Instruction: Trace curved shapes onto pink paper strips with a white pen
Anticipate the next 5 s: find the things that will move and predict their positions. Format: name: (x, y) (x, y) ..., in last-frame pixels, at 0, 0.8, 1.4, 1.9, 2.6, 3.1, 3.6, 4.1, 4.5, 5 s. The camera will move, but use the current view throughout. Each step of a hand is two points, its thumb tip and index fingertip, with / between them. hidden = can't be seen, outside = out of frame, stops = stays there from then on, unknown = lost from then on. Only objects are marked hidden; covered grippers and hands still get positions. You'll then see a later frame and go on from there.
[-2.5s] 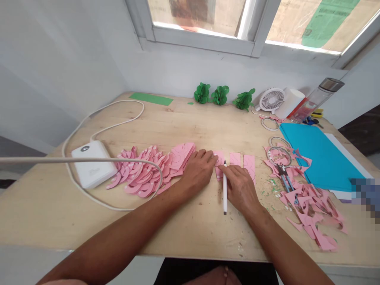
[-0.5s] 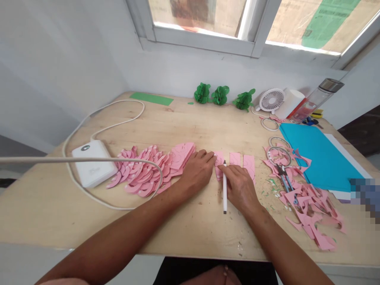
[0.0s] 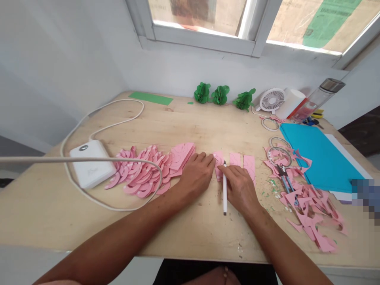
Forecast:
left hand: (210, 169)/(215, 165) (211, 170)/(216, 166) (206, 165)/(217, 156) (209, 165)/(216, 159) (211, 165)/(215, 167) (211, 166)/(215, 167) (215, 170)/(215, 168) (215, 171)/(215, 169) (215, 171)/(215, 168) (217, 172)/(216, 166)

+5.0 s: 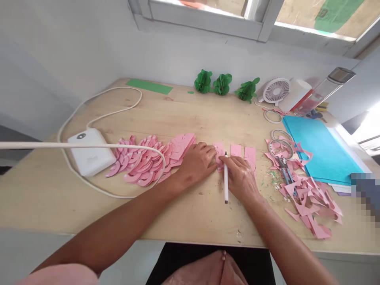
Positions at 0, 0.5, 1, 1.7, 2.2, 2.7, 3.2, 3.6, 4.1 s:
white pen: (226, 179) (247, 162) (241, 165) (241, 165) (241, 165) (242, 165) (243, 163) (245, 162) (246, 161)
right hand: (223, 168)/(218, 160) (230, 161)/(225, 163) (224, 167)/(224, 170) (223, 168)/(223, 170) (223, 168)/(223, 170) (224, 168)/(223, 169) (226, 167)/(225, 170) (227, 166)/(226, 169) (229, 165)/(229, 169)

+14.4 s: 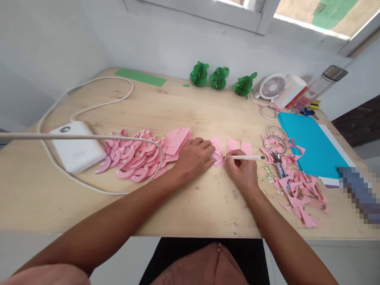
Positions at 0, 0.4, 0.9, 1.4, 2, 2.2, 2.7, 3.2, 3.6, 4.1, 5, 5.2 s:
right hand: (228, 156)/(227, 159) (229, 156)/(227, 159) (228, 157)/(227, 159) (227, 157)/(226, 159) (229, 155)/(227, 158) (228, 155)/(227, 157) (229, 154)/(225, 153) (228, 155)/(225, 153) (228, 155)/(225, 153) (228, 155)/(225, 153) (224, 160)/(223, 165) (224, 160)/(222, 164)

